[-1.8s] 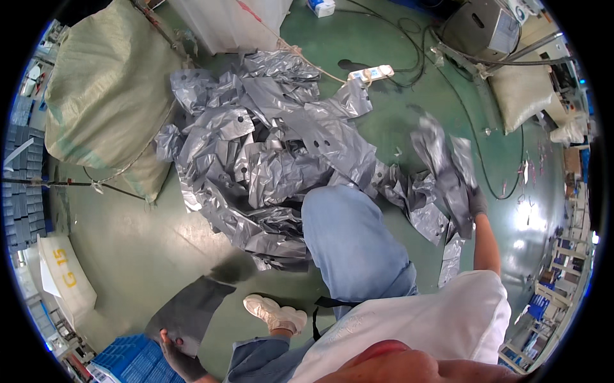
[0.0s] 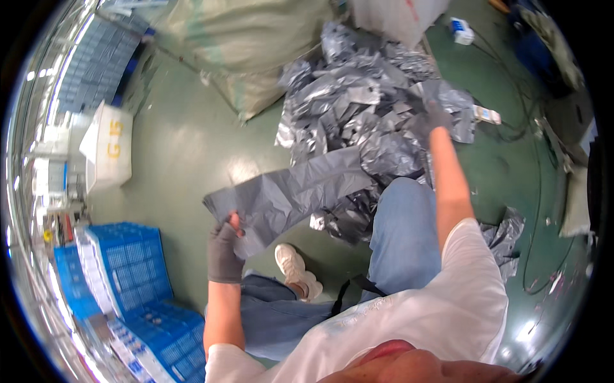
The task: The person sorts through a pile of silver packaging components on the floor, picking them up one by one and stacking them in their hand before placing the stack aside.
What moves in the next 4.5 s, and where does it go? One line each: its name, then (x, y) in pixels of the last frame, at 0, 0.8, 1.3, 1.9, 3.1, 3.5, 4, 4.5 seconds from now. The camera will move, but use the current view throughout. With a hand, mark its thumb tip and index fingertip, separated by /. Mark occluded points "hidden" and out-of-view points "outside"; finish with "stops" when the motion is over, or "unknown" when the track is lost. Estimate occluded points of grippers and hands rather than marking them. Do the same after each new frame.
stack of flat silver bags: (283, 196) (256, 216) (247, 228) (275, 211) (201, 225) (202, 238) (220, 216) (216, 191)
long silver bag: (422, 120) (375, 125) (385, 124) (391, 125) (437, 140) (423, 152) (490, 262) (475, 199)
left hand: (228, 220)/(230, 213) (201, 225)/(212, 220) (204, 232)/(217, 230) (227, 214)/(235, 212) (151, 251)/(156, 241) (166, 251)/(169, 239) (171, 240)/(166, 226) (171, 188)/(176, 178)
right hand: (421, 113)/(431, 110) (374, 149)/(363, 130) (432, 142)/(439, 142) (425, 150)/(432, 154) (448, 166)/(463, 141) (462, 163)/(456, 152) (515, 259)/(525, 248) (486, 205)/(488, 202)

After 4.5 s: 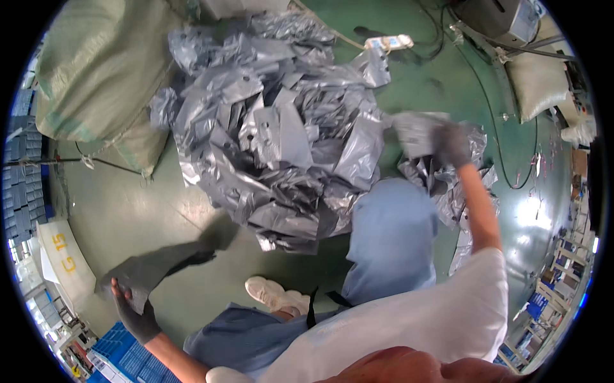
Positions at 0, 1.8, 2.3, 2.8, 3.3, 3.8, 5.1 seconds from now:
stack of flat silver bags: (153, 270) (191, 259) (183, 254) (211, 244) (286, 180) (188, 226) (188, 228)
silver bag with punched holes: hidden hidden hidden (414, 80) (336, 148) (194, 194) hidden
silver bag with punched holes: hidden (378, 70) (378, 70) (378, 70) (378, 70) (378, 70) (368, 110)
left hand: (115, 292)/(114, 279) (152, 272)/(154, 257) (136, 277)/(137, 263) (173, 245)/(181, 233) (266, 190)/(271, 186) (100, 324)/(101, 309) (135, 248)/(128, 229)
right hand: (440, 138)/(440, 134) (314, 108)/(304, 89) (405, 108)/(407, 96) (419, 94)/(425, 85) (300, 225)/(293, 218) (314, 92)/(325, 62) (378, 113)/(385, 103)

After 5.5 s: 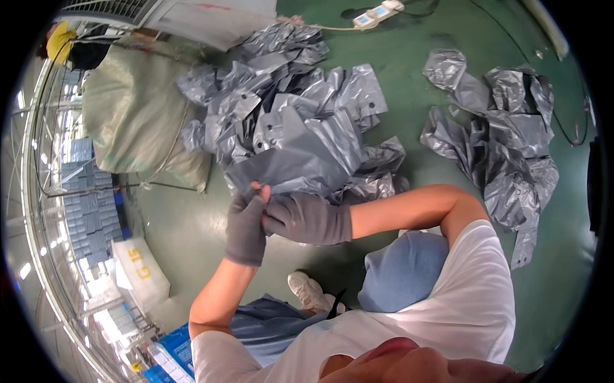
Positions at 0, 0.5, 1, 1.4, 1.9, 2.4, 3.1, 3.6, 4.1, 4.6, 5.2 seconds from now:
stack of flat silver bags: (273, 170) (228, 219) (189, 255) (229, 241) (229, 235) (253, 230) (189, 254) (261, 204) (206, 237) (195, 242) (214, 234)
silver bag with punched holes: (312, 153) (239, 200) hidden hidden hidden hidden hidden hidden hidden hidden hidden
silver bag with punched holes: hidden hidden hidden (357, 100) (270, 128) (292, 199) hidden hidden hidden hidden hidden
silver bag with punched holes: (365, 94) (365, 94) (365, 94) (365, 94) (365, 94) (365, 94) (371, 101) (283, 190) (209, 229) hidden hidden
silver bag with punched holes: hidden hidden hidden hidden hidden hidden hidden hidden (319, 149) (383, 85) (248, 183)
left hand: (251, 192)/(258, 186) (166, 246)/(170, 241) (143, 274)/(148, 268) (189, 247)/(197, 241) (207, 238)/(222, 227) (231, 238)/(243, 239) (141, 282)/(146, 266) (228, 238)/(245, 227) (145, 276)/(151, 265) (146, 270)/(147, 257) (202, 259)/(223, 234)
right hand: (278, 223)/(265, 214) (337, 148)/(331, 134) (333, 122)/(336, 100) (365, 101)/(373, 96) (278, 171)/(269, 145) (267, 255)/(249, 228) (390, 97)/(391, 88) (268, 254)/(251, 238) (351, 148)/(346, 131) (399, 41)/(404, 31) (252, 249)/(213, 223)

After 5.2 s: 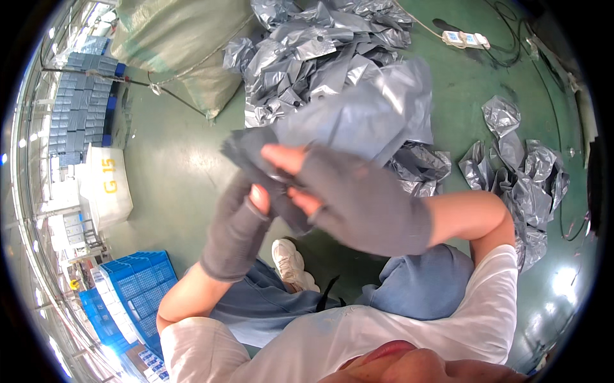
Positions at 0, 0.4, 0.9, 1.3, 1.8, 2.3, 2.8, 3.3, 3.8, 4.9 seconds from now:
stack of flat silver bags: (273, 163) (308, 160) (177, 199) (169, 186) (208, 176) (209, 167) (212, 167) (213, 168) (200, 189) (239, 190)
silver bag with punched holes: (355, 120) (323, 154) (176, 192) hidden hidden hidden hidden hidden hidden hidden
long silver bag: hidden hidden (342, 138) (505, 140) (514, 195) (514, 195) (514, 195) hidden hidden hidden
crumpled silver bag: hidden hidden hidden hidden (395, 131) (418, 137) (463, 168) (452, 171) (451, 160) (374, 150)
left hand: (251, 191)/(276, 167) (232, 176)/(254, 179) (88, 229)/(87, 212) (124, 191)/(131, 178) (149, 178)/(160, 168) (144, 170)/(154, 157) (147, 170)/(156, 160) (152, 174)/(159, 163) (139, 183)/(150, 182) (207, 187)/(218, 186)
right hand: (312, 199)/(284, 147) (291, 242)/(269, 205) (363, 142)/(367, 127) (556, 161)/(554, 151) (401, 126)/(404, 118) (433, 115)/(430, 110) (476, 147)/(474, 134) (441, 138)/(447, 128) (446, 130)/(450, 130) (219, 223)/(211, 221)

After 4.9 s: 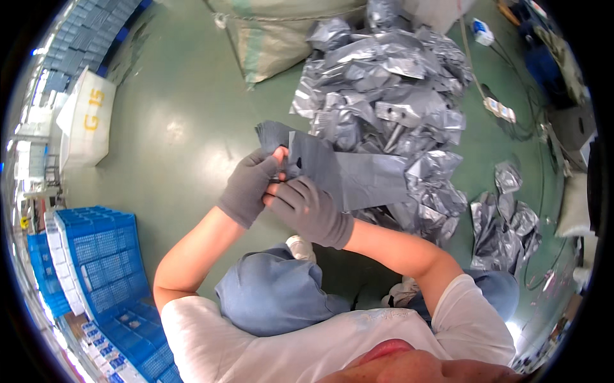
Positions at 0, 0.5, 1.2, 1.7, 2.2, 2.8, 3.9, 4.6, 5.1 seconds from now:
stack of flat silver bags: (326, 170) (320, 165) (249, 138) (293, 165) (281, 154) (268, 132) (283, 148) (249, 144) (178, 129)
silver bag with punched holes: hidden hidden (410, 175) (412, 147) (326, 200) (280, 133) hidden hidden hidden
silver bag with punched holes: (411, 108) (411, 108) (411, 108) (411, 108) (411, 108) (420, 98) (323, 152) (257, 143) hidden
left hand: (280, 152)/(288, 156) (271, 167)/(275, 168) (239, 126)/(246, 128) (301, 156)/(309, 161) (307, 154)/(320, 161) (204, 121)/(217, 109) (226, 140)/(241, 141) (172, 128)/(176, 139) (158, 111)/(165, 105)
right hand: (280, 202)/(272, 197) (258, 219)/(258, 206) (433, 149)/(431, 152) (425, 147)/(435, 142) (352, 184)/(348, 182) (427, 107)/(430, 96) (284, 149)/(285, 139) (347, 167)/(348, 161) (426, 144)/(425, 136)

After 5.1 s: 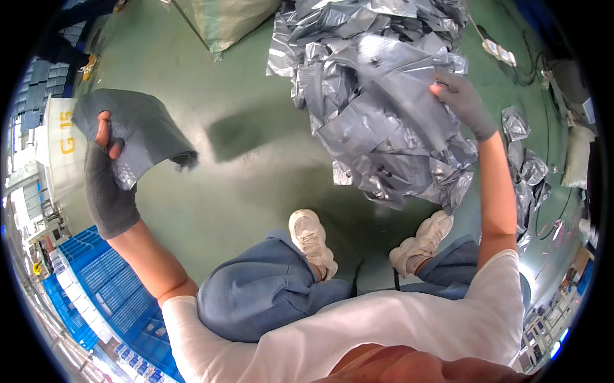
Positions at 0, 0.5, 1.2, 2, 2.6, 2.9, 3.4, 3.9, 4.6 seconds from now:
stack of flat silver bags: (136, 129) (225, 115) (275, 99) (176, 137) (231, 131) (236, 132) (241, 125) stops
silver bag with punched holes: (403, 86) (409, 114) (292, 90) hidden hidden hidden hidden hidden hidden
crumpled silver bag: hidden (450, 176) (450, 176) (453, 183) (502, 181) (502, 181) hidden hidden hidden
silver bag with punched holes: hidden (399, 178) (399, 178) (399, 178) (390, 178) (404, 176) (414, 143) (414, 143) (495, 129)
crumpled silver bag: hidden hidden hidden hidden hidden (458, 154) (454, 129) (498, 146) hidden
left hand: (107, 118)/(116, 107) (161, 104)/(178, 97) (201, 119)/(233, 105) (140, 133)/(153, 117) (176, 118)/(191, 109) (180, 123)/(194, 113) (184, 114)/(195, 105) (184, 120)/(195, 110) (200, 112)/(217, 108)
right hand: (435, 93)/(432, 84) (409, 92)/(410, 82) (266, 169)/(242, 146) (444, 164)/(444, 157) (420, 191)/(411, 154) (401, 188)/(384, 165) (459, 160)/(449, 130) (481, 164)/(483, 158) (542, 83)/(532, 74)

